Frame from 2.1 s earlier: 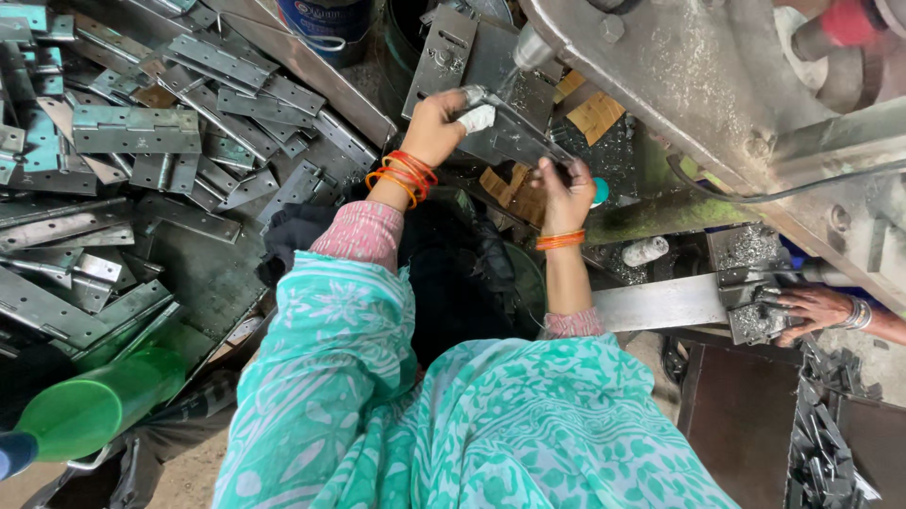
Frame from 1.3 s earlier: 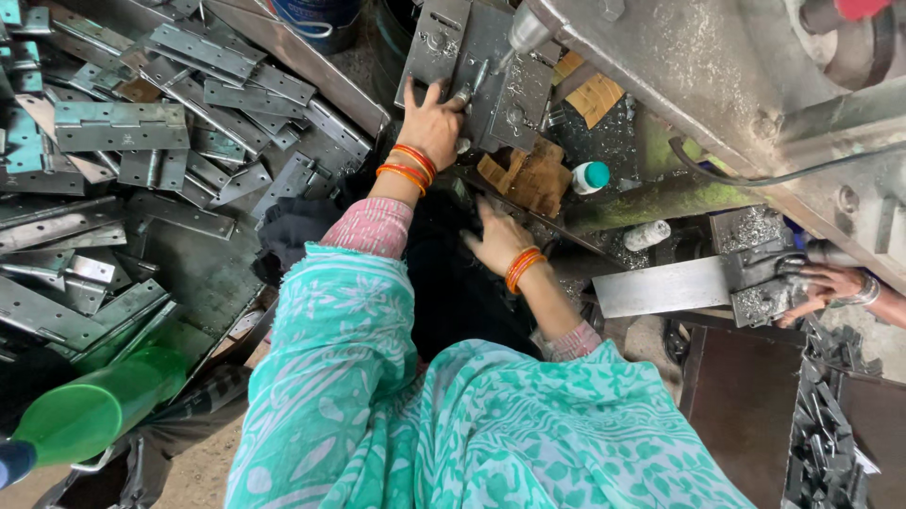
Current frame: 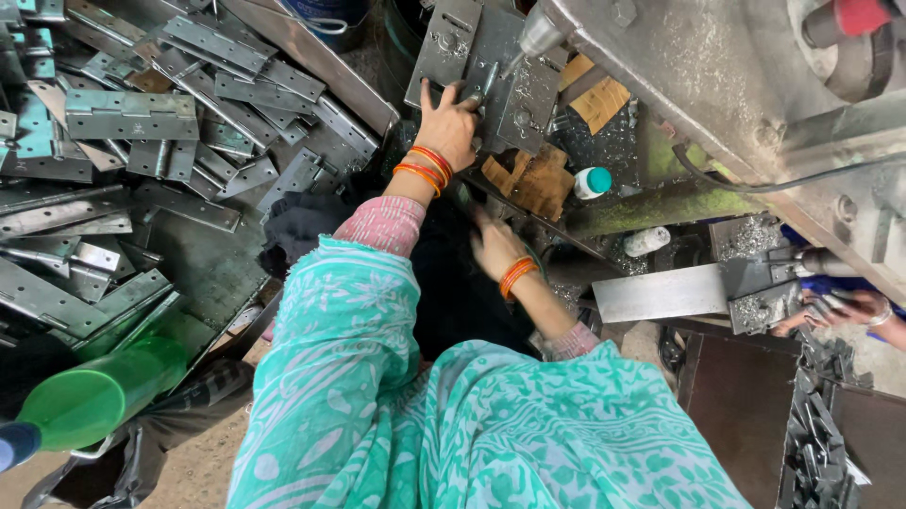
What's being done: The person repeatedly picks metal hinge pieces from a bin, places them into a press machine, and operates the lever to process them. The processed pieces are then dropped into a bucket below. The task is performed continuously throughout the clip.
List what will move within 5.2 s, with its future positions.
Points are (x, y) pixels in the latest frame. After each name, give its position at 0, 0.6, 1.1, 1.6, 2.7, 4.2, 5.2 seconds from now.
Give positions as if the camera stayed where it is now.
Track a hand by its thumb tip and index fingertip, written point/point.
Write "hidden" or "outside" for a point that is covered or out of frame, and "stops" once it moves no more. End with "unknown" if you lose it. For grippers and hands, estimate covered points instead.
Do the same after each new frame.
steel hinge: (493, 89) (492, 85) (493, 88) (495, 78) (491, 61) (491, 42) (505, 48)
dark metal press lever: (464, 201) (464, 211) (467, 218) (464, 214) (465, 201) (457, 210) (458, 222)
left hand: (471, 145)/(471, 123) (475, 141)/(473, 121) (474, 146)/(472, 128) (475, 140)/(474, 118) (471, 113)/(470, 104) (470, 108)/(469, 101) (450, 123)/(450, 102)
right hand: (474, 231)/(475, 204) (468, 244)/(465, 230) (463, 255)/(459, 244) (467, 245)/(462, 231) (471, 230)/(467, 212) (456, 243)/(451, 228) (461, 247)/(458, 235)

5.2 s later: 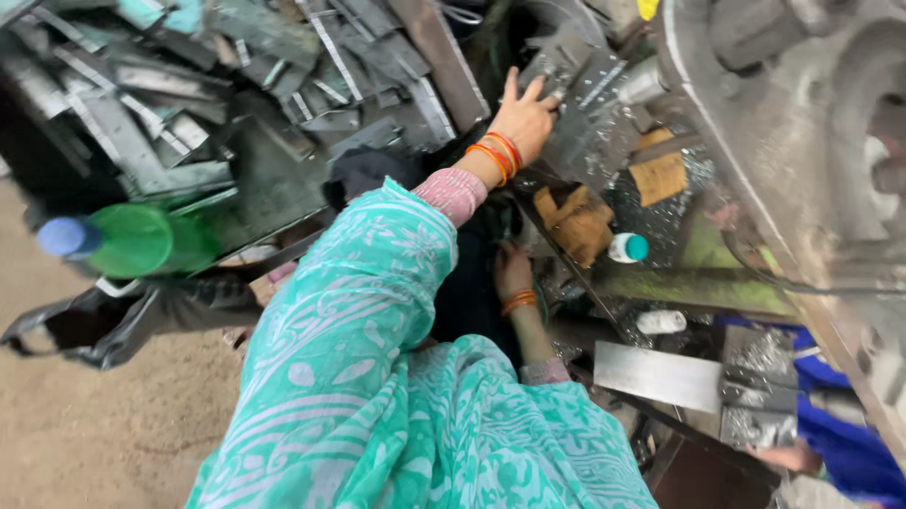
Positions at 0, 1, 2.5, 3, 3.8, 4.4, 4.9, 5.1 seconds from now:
steel hinge: (280, 130) (260, 146) (556, 130) (568, 117) (569, 103) (581, 97) (585, 83) (586, 87)
dark metal press lever: (504, 226) (487, 223) (520, 206) (503, 225) (499, 220) (504, 215) (497, 225) (505, 210)
left hand: (541, 131)/(546, 114) (285, 162)/(246, 157) (541, 160)/(540, 152) (537, 154)/(556, 142) (543, 137)/(542, 127) (555, 126)/(553, 119) stops
right hand: (499, 250)/(499, 239) (498, 241)/(498, 229) (509, 235)/(513, 219) (493, 254)/(493, 241) (485, 253)/(489, 238) (494, 246)/(499, 229) (479, 250)/(481, 239) (497, 238)/(501, 224)

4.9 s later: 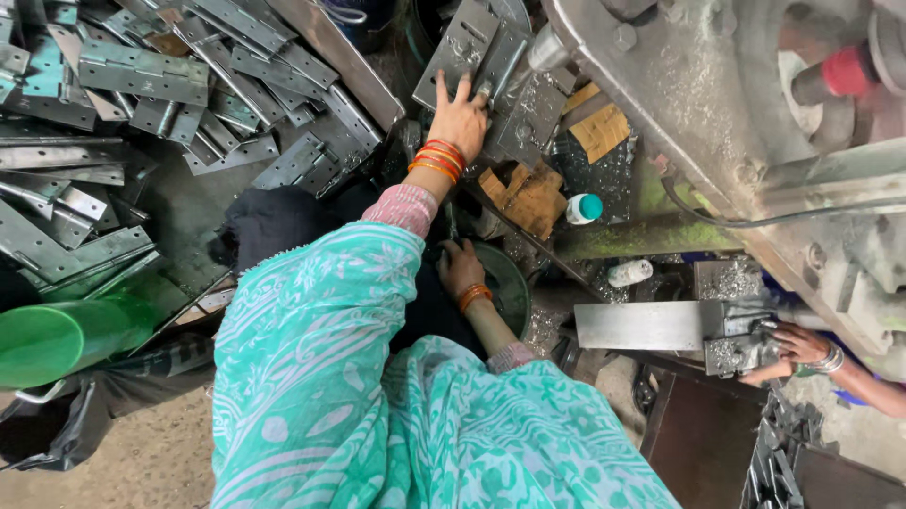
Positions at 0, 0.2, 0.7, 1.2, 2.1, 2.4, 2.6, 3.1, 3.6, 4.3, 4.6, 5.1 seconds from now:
steel hinge: (503, 71) (505, 74) (511, 69) (497, 79) (482, 111) (486, 126) (494, 118) (522, 156) (504, 122) (501, 121) stops
dark metal press lever: (453, 226) (457, 211) (449, 234) (459, 203) (448, 194) (453, 205) (454, 204) hidden hidden (464, 226) (468, 221) (461, 228)
left hand: (483, 123)/(477, 117) (480, 123)/(477, 116) (486, 111)/(484, 104) (467, 147)/(462, 139) (444, 160)/(442, 146) (452, 155)/(456, 142) (462, 162)/(466, 150) (488, 141)/(488, 124) (466, 172)/(475, 142) (475, 148)/(477, 117) (476, 159)/(475, 147) (471, 158)/(478, 142)
right hand: (441, 255)/(441, 244) (455, 240)/(456, 225) (441, 263)/(438, 253) (464, 231)/(458, 220) (447, 227)/(444, 217) (449, 237)/(452, 220) (451, 229)/(461, 210) (529, 183)/(539, 176) (485, 192)/(500, 152) (458, 262)/(459, 245) (460, 252)/(462, 234) (455, 264)/(455, 250)

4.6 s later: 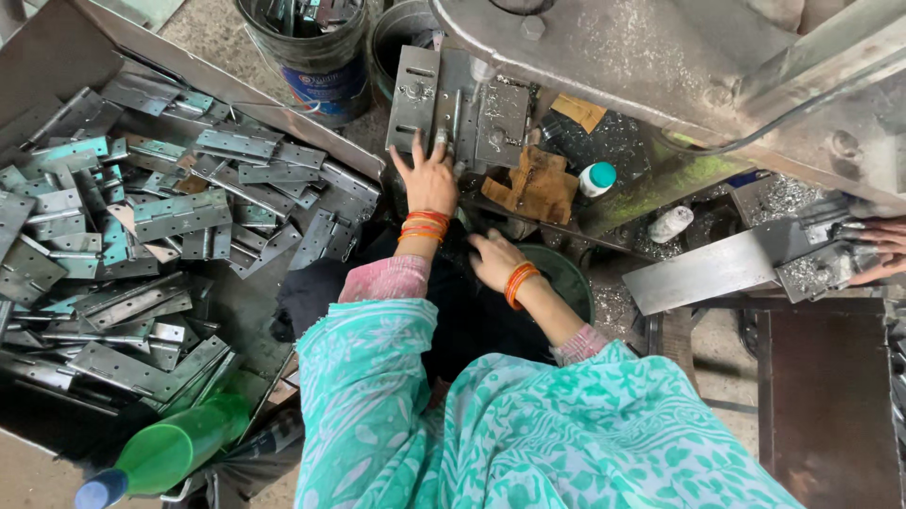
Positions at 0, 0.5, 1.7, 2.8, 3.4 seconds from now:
steel hinge: (456, 124) (455, 122) (449, 101) (449, 72) (443, 73)
dark metal press lever: (469, 223) (466, 231) (462, 225) (457, 211) (456, 239)
left hand: (451, 166)/(448, 155) (447, 166)/(449, 150) (441, 143)/(441, 140) (449, 119)/(443, 112) (429, 127)/(424, 108)
right hand: (472, 254)/(469, 237) (472, 267)/(469, 254) (473, 261)/(464, 250) (468, 242)/(464, 226) (465, 267)/(458, 257)

